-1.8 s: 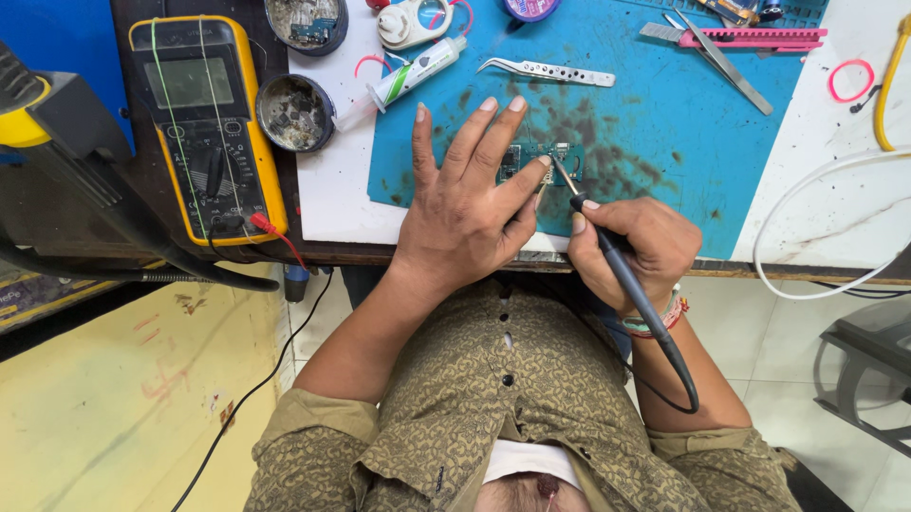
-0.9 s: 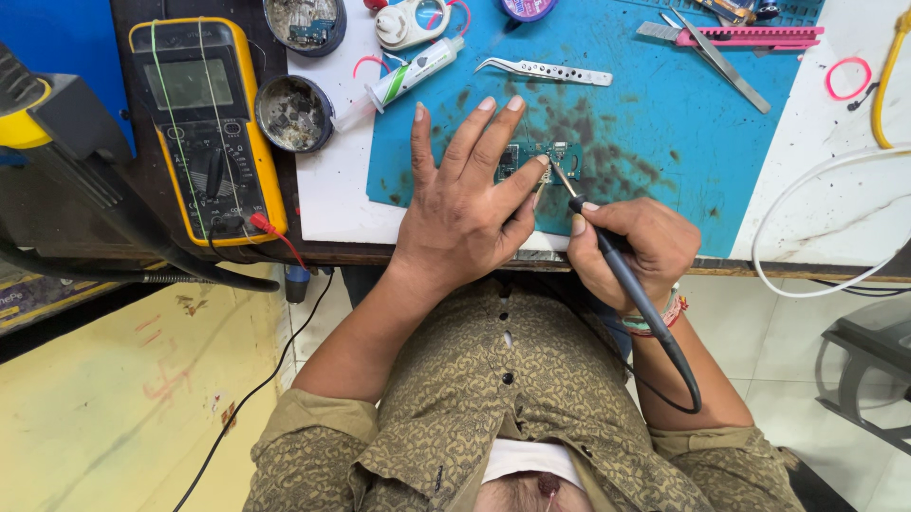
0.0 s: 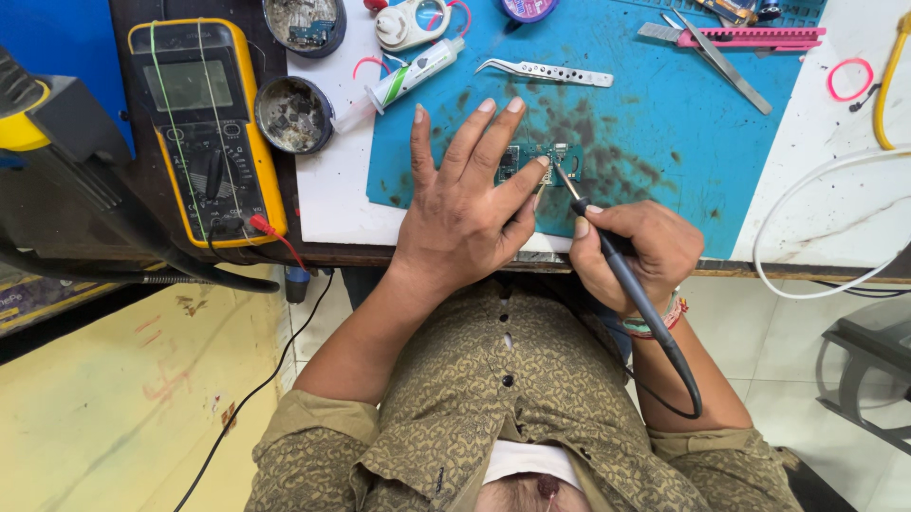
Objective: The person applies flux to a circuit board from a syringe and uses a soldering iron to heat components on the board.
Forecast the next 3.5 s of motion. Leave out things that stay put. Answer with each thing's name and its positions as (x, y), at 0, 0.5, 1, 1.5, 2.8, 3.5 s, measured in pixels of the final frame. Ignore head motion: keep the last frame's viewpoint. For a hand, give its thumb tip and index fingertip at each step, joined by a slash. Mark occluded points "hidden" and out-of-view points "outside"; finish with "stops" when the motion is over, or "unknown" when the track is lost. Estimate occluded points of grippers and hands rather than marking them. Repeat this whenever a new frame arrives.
dark-handled soldering iron: (615, 259) (615, 259) (614, 258) (614, 256) (649, 256) (631, 261)
left hand: (537, 199)/(541, 164) (538, 199)/(541, 164) (538, 198)/(540, 163) (536, 198)/(540, 164) (500, 181)/(543, 100) (536, 196)/(530, 121)
right hand: (584, 217)/(595, 213) (582, 219)/(594, 213) (582, 221)/(591, 216) (582, 216)/(592, 209) (630, 213)/(656, 194) (602, 219)/(619, 207)

